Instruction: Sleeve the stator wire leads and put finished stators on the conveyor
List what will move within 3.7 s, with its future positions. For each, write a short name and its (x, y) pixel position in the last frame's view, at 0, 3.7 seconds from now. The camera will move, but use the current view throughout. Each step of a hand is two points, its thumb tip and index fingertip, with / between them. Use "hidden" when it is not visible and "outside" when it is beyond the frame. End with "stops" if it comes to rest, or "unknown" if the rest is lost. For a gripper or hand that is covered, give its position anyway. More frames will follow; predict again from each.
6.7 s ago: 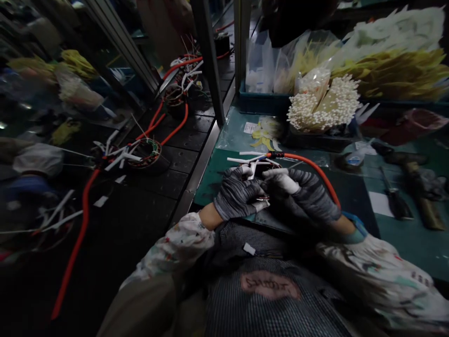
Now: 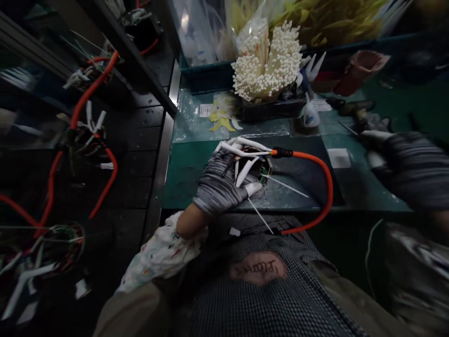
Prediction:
stator with orange cable: (251, 170) (74, 285)
left hand: (258, 177)/(249, 144) (36, 216)/(33, 207)
right hand: (362, 150)/(361, 130) (96, 191)/(83, 183)

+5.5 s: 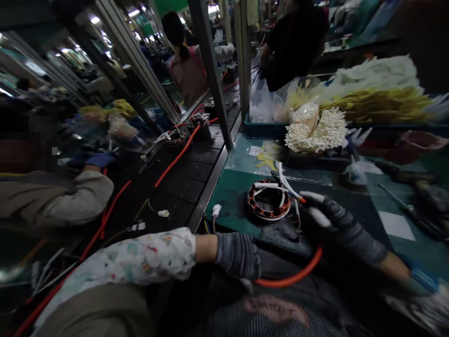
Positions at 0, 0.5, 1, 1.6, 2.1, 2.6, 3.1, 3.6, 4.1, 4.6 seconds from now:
stator with orange cable: (269, 200) (268, 204) (262, 207) (257, 203) (265, 200) (259, 202) (260, 203) stops
curved green circuit board: hidden hidden hidden hidden hidden (311, 197) (293, 183) (291, 189) (301, 188) (264, 203)
left hand: (252, 277)/(255, 282) (253, 207)/(259, 213) (248, 204)/(251, 211) (290, 219)/(299, 212) (297, 210)/(305, 188) (286, 216)/(291, 206) (258, 166)/(255, 164) (242, 163)/(241, 162) (257, 215)/(263, 217) (255, 224)/(261, 221)

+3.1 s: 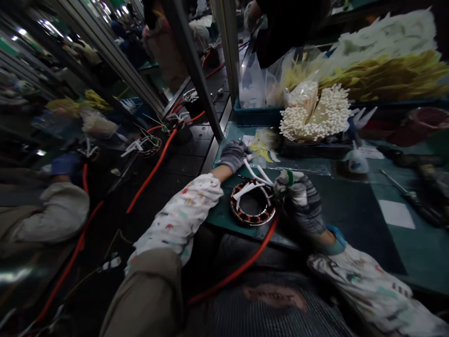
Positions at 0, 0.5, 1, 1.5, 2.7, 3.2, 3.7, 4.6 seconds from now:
stator with orange cable: (253, 203) (253, 203) (256, 202) (255, 203) (268, 224) (256, 222) (253, 221) (260, 224)
curved green circuit board: (289, 178) (286, 185) (298, 183) (257, 203) hidden hidden hidden hidden
left hand: (252, 158)/(249, 155) (234, 155)/(232, 155) (251, 214)/(258, 215) (250, 223)/(255, 220) (256, 258)/(276, 216) (239, 259)/(256, 211) (238, 253)/(248, 209) (249, 256)/(256, 210)
right hand: (290, 181)/(278, 179) (282, 191)/(278, 187) (297, 187)/(290, 187) (258, 211)/(251, 203) (257, 243)/(246, 235) (247, 246)/(237, 243) (243, 245)/(233, 233) (273, 247)/(267, 224)

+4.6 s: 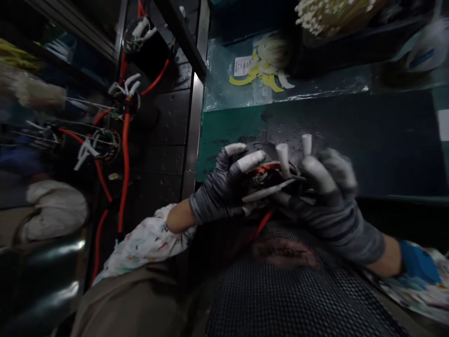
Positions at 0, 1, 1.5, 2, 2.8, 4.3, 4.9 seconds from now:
stator with orange cable: (271, 174) (264, 185) (260, 180) (265, 176) (288, 169) (257, 147) (258, 147)
left hand: (260, 211)/(265, 156) (260, 217)/(267, 161) (255, 201)/(254, 148) (282, 213)/(254, 164) (278, 198)/(279, 158) (255, 173)/(262, 159) (274, 169)/(267, 165)
right hand: (287, 195)/(280, 172) (264, 200)/(269, 161) (256, 184)/(258, 145) (271, 196)/(271, 151) (291, 200)/(290, 184) (298, 145)/(290, 128) (330, 30)/outside

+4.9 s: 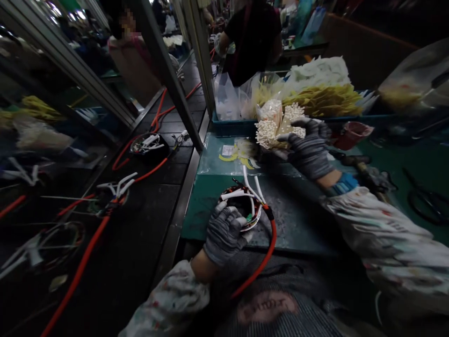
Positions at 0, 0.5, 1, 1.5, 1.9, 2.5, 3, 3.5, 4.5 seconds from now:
white cable tie: hidden hidden hidden hidden (255, 229) (256, 222) (250, 220) hidden hidden
left hand: (252, 227)/(247, 223) (254, 227)/(246, 221) (252, 227)/(246, 221) (254, 227)/(249, 223) (255, 227)/(249, 222) (255, 228)/(248, 222) (254, 229)/(250, 220) (254, 226)/(249, 222) (234, 230)/(236, 221)
right hand: (273, 149)/(281, 140) (313, 174)/(311, 163) unknown

